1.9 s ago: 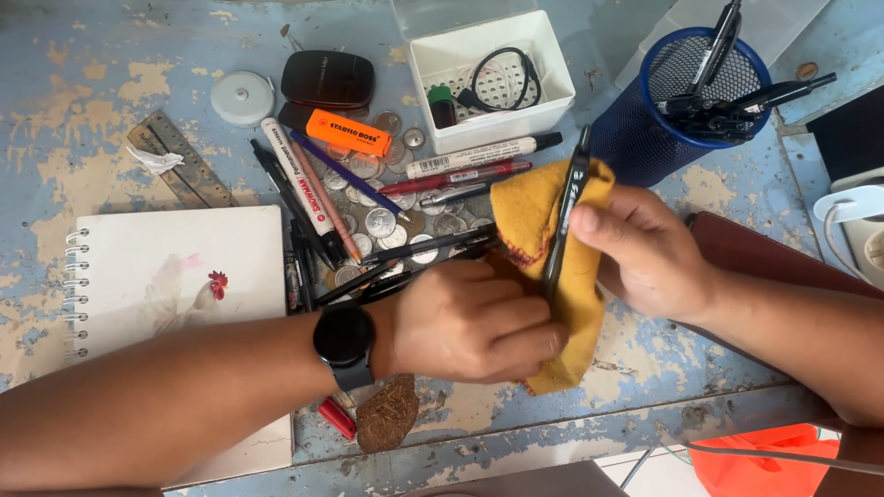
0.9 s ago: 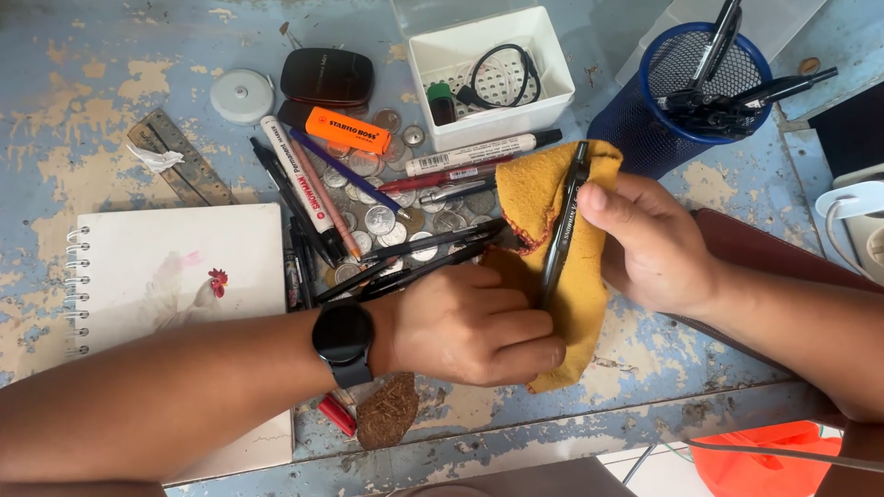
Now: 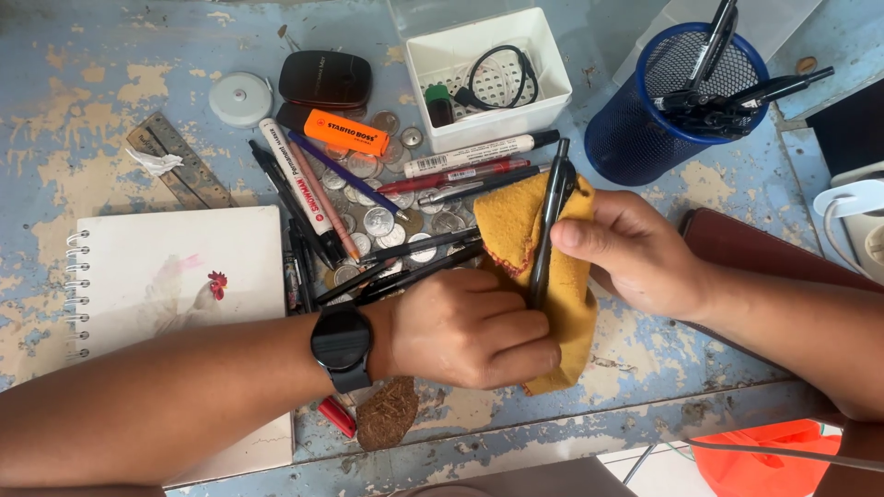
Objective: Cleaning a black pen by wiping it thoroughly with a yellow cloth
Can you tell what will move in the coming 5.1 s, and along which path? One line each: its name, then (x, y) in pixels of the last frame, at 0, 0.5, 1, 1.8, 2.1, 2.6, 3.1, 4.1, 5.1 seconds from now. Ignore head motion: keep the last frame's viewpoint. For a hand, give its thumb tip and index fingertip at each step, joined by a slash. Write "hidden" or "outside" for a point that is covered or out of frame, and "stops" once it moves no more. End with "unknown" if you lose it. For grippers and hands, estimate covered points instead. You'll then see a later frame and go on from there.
black retractable pen: (547, 232) (551, 234) (554, 231) (559, 218) (560, 216) (559, 215) (525, 234) (501, 219) (494, 198)
yellow cloth with red stitching: (555, 276) (558, 273) (561, 269) (562, 267) (565, 266) (563, 266) (562, 315) (559, 293) (563, 282)
left hand: (546, 328)/(526, 345) (548, 329)/(532, 348) (548, 328)/(536, 344) (554, 341)/(538, 329) (556, 342)/(537, 332) (554, 322)/(535, 334) (506, 248)/(476, 185) (513, 234)/(479, 206) (468, 176)/(445, 164)
right hand: (561, 235)/(559, 250) (565, 226)/(565, 244) (570, 218)/(553, 238) (571, 214)/(560, 233) (574, 209)/(551, 221) (568, 221)/(552, 229) (546, 272)/(541, 280) (526, 255)/(530, 244) (533, 228)/(505, 194)

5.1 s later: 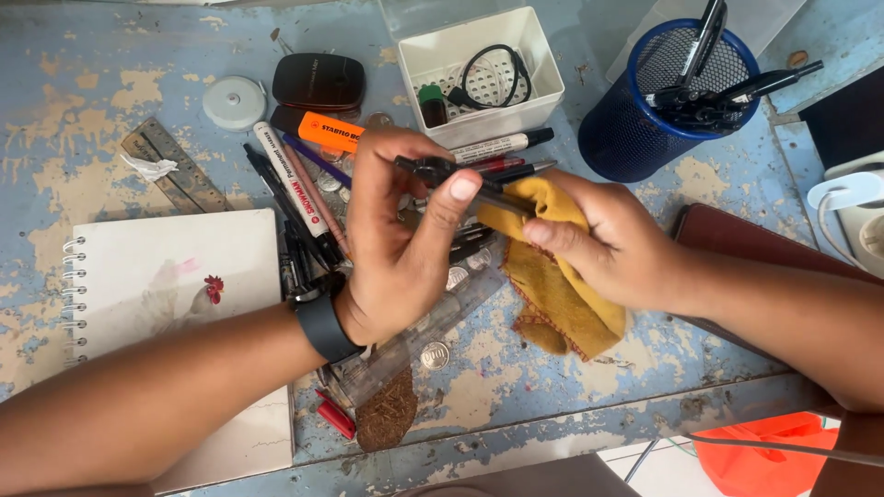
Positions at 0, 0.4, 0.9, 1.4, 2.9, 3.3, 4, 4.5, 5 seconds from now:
black retractable pen: (490, 196) (516, 225) (503, 219) (497, 204) (558, 212) (563, 217) (550, 216) (558, 214) (562, 220)
yellow cloth with red stitching: (561, 279) (560, 294) (564, 285) (561, 290) (578, 250) (571, 255) (559, 263) (568, 249) (573, 251)
left hand: (464, 175)/(441, 163) (533, 247)/(495, 220) (534, 239)/(504, 207) (533, 234)/(512, 201) (545, 271)/(535, 263) (539, 269)/(498, 287) (543, 268)/(499, 278) (551, 274)/(515, 281) (556, 277)/(517, 278)
right hand: (530, 226)/(502, 193) (524, 255)/(542, 252) (530, 240)/(525, 229) (538, 243)/(524, 229) (614, 157)/(566, 158) (636, 170)/(541, 172) (579, 204)/(539, 196) (601, 188)/(559, 172) (604, 182)/(562, 186)

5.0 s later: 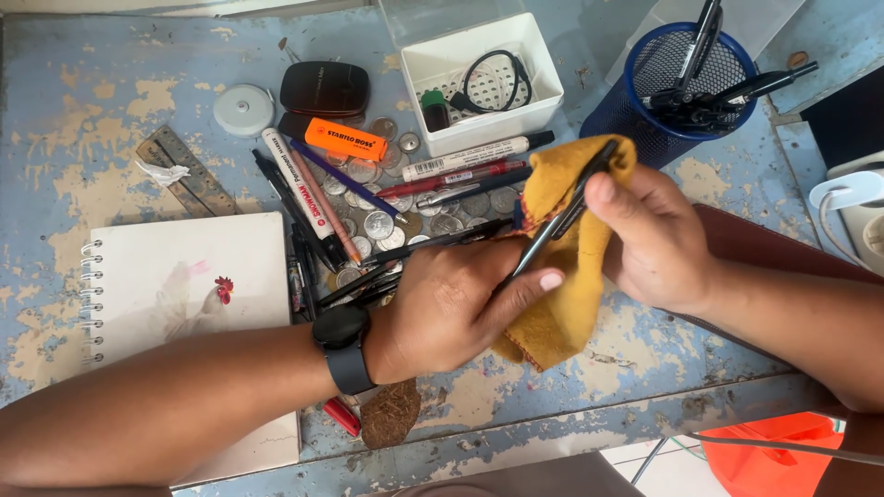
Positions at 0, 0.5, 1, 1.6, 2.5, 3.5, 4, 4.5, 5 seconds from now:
black retractable pen: (557, 224) (567, 208) (568, 211) (551, 211) (551, 206) (561, 214) (566, 212) (560, 209) (541, 200)
yellow cloth with red stitching: (569, 254) (592, 212) (577, 240) (549, 261) (549, 261) (569, 244) (571, 247) (561, 261) (542, 260)
left hand: (550, 280)/(514, 281) (539, 274)/(497, 295) (542, 281)/(507, 297) (542, 286)/(499, 303) (541, 281)/(503, 311) (548, 284)/(519, 343) (543, 277)/(512, 339) (542, 275)/(514, 335) (543, 281)/(498, 296)
right hand: (599, 186)/(558, 190) (715, 151)/(620, 102) (632, 184)/(579, 179) (567, 235)/(548, 242) (562, 227)/(542, 235) (610, 163)/(553, 154) (612, 169)/(571, 176) (584, 208)/(542, 202) (549, 226)/(529, 228)

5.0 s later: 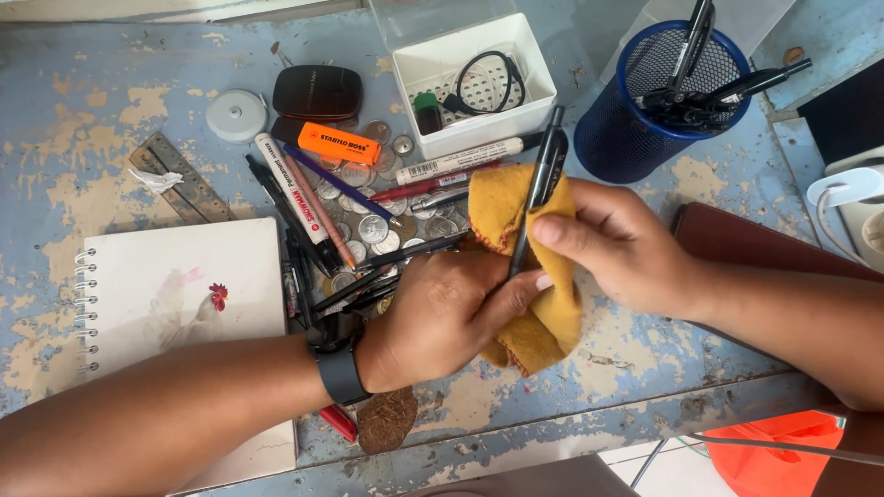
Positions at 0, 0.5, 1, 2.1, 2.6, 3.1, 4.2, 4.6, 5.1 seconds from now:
black retractable pen: (533, 202) (557, 206) (475, 201) (515, 218) (462, 186) (518, 181) (487, 174) (492, 181) (498, 189)
yellow cloth with red stitching: (536, 262) (534, 265) (526, 294) (531, 296) (494, 237) (505, 246) (514, 278) (494, 250) (521, 291)
left hand: (536, 284)/(492, 299) (505, 243)/(478, 212) (456, 180)/(476, 169) (503, 223)/(522, 179) (441, 169)/(419, 145) (408, 210)/(448, 134) (504, 232)/(509, 204) (414, 167)/(447, 135) (512, 245)/(511, 214)
right hand: (542, 227)/(523, 230) (572, 204)/(525, 183) (517, 258)/(504, 270) (544, 211)/(513, 247) (510, 245)/(520, 211) (531, 222)/(529, 196) (531, 236)/(522, 228) (514, 247)/(528, 240) (545, 245)/(547, 247)

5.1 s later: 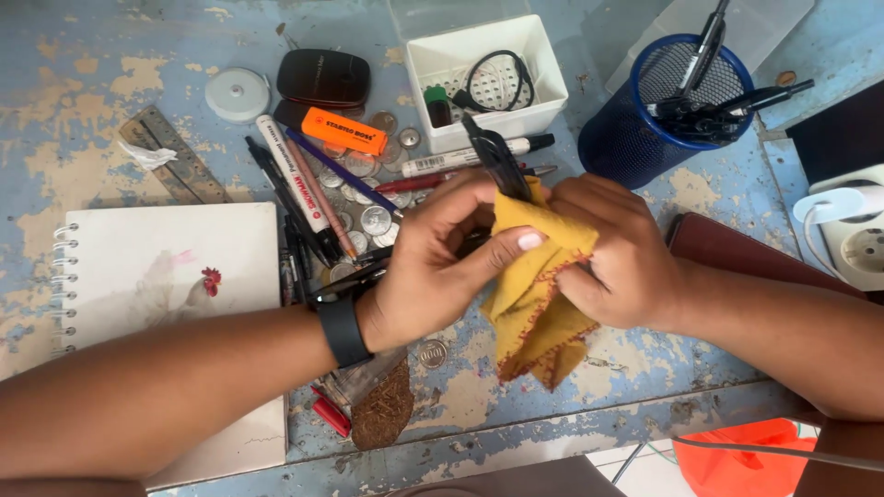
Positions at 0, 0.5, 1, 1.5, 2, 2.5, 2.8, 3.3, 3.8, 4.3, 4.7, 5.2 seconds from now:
black retractable pen: (514, 184) (532, 198) (475, 148) (518, 174) (484, 136) (517, 213) (490, 163) (531, 226) (465, 138) (482, 155) (456, 135) (477, 155)
yellow cloth with red stitching: (539, 283) (506, 230) (522, 259) (534, 278) (517, 242) (501, 229) (531, 272) (510, 246) (523, 263) (527, 268) (518, 254) (523, 259)
left hand: (532, 237)/(532, 206) (461, 160)/(476, 124) (487, 193)/(503, 192) (532, 233)/(539, 187) (501, 187)/(508, 160) (446, 136)/(476, 119) (522, 214)/(527, 204) (472, 156)/(491, 145) (482, 177)/(511, 159) (518, 205)/(513, 205) (480, 168)/(494, 172) (510, 206)/(507, 197)
right hand: (557, 241)/(559, 243) (532, 240)/(569, 245) (530, 241)/(581, 249) (528, 241)/(554, 245) (522, 247)/(530, 231) (520, 247)/(563, 250) (531, 247)/(550, 250) (514, 244)/(570, 256) (529, 243)/(575, 255) (522, 250)/(561, 253) (525, 247)/(570, 255) (522, 252)/(553, 255)

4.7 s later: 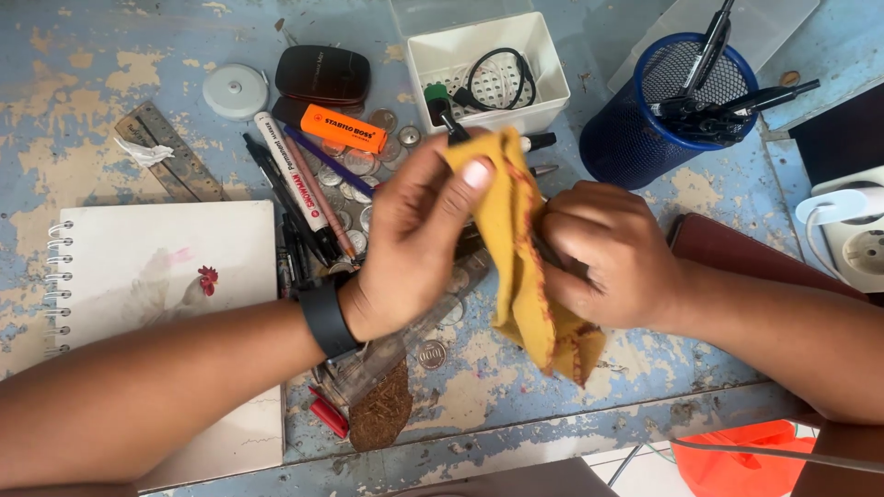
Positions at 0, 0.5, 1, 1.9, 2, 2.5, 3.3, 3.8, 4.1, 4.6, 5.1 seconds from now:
black retractable pen: (457, 134) (478, 155) (460, 142) (467, 146) (526, 228) (492, 176) (488, 166) (499, 181) (479, 158) (497, 179) (511, 208)
yellow cloth with red stitching: (519, 255) (524, 261) (518, 254) (522, 253) (510, 238) (536, 276) (535, 273) (542, 283) (531, 265) (537, 280) (500, 224)
left hand: (481, 168)/(496, 172) (512, 207)/(509, 198) (489, 184)/(498, 159) (498, 186)/(509, 164) (480, 160)/(492, 140) (527, 217)/(536, 189) (522, 207)/(532, 173) (534, 227)/(541, 200) (508, 198)/(504, 202) (529, 222)/(540, 196) (458, 133)/(465, 90)
right hand: (526, 248)/(571, 256) (522, 253)/(554, 257) (517, 254)/(555, 253) (520, 253)/(545, 252) (521, 246)/(562, 253) (534, 247)/(550, 256) (527, 251)/(535, 243) (519, 261)/(536, 252) (520, 250)/(538, 248) (525, 250)/(541, 254) (508, 249)/(567, 253)

